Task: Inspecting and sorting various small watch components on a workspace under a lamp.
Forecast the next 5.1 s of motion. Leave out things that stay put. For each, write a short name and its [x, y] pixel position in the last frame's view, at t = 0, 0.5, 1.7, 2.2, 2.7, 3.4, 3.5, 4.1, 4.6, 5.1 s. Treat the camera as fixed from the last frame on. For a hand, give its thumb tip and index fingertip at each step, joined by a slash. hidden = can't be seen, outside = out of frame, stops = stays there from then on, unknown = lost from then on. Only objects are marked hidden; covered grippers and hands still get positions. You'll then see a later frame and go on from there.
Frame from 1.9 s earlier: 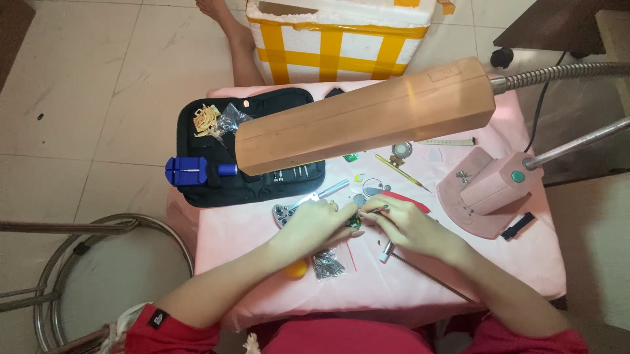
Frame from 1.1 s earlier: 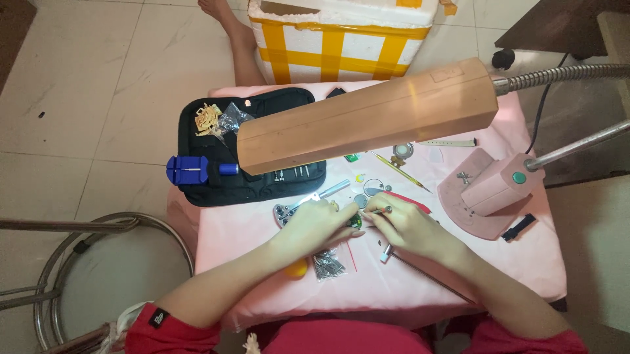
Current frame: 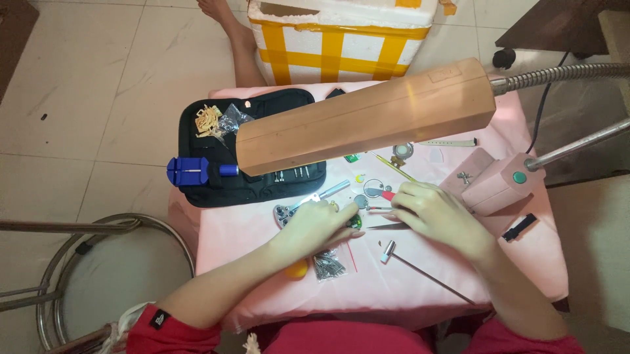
dark metal tweezers: [397, 226] [399, 225] [394, 206] [389, 204] [397, 219] [388, 216] [388, 216] [390, 209] [393, 220] [395, 227]
right hand: [394, 214]/[397, 209] [400, 234]/[398, 221] [396, 208]/[386, 198] [383, 206]/[376, 197] [393, 210]/[394, 206] [387, 212]/[390, 210] [387, 212]/[390, 210] [391, 202]/[393, 202] [389, 215]/[392, 212] [387, 225]/[389, 218]

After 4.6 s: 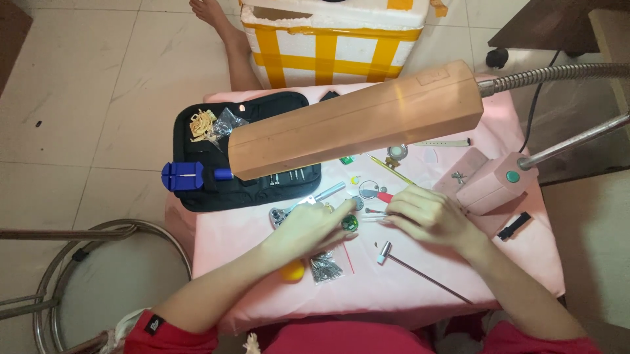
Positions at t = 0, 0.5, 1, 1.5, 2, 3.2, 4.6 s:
small precision screwdriver: [380, 212] [380, 212] [378, 222] [378, 218] [378, 218] [378, 218] [382, 226]
dark metal tweezers: [389, 220] [392, 227] [391, 228] [393, 231] [391, 229] [391, 231] [396, 246]
right hand: [385, 215]/[388, 212] [383, 225]/[386, 218] [385, 220]/[384, 213] [390, 220]/[382, 214] [390, 222]/[384, 212] [388, 225]/[379, 215] [387, 231]/[379, 225]

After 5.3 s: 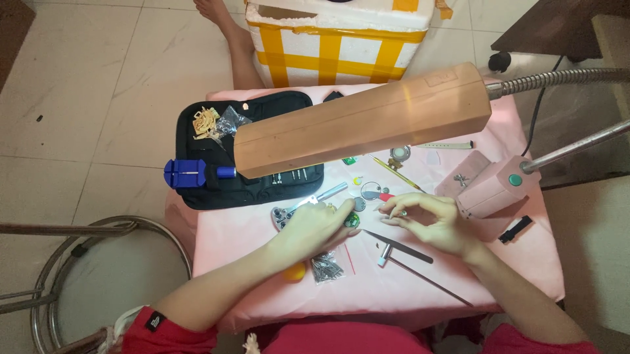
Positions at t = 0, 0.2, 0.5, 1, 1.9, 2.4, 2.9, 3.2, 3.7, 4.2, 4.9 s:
small precision screwdriver: [394, 215] [397, 209] [391, 201] [377, 205] [373, 208] [370, 212] [372, 210] [371, 209] [372, 207] [370, 210] [370, 214]
right hand: [389, 220]/[391, 214] [393, 214]/[392, 210] [382, 203]/[378, 206] [370, 206]/[367, 212] [366, 209]/[365, 209] [364, 211]/[365, 214] [366, 212]/[364, 213] [367, 211]/[364, 213] [365, 213]/[362, 208] [366, 211]/[363, 213] [364, 219]/[359, 218]

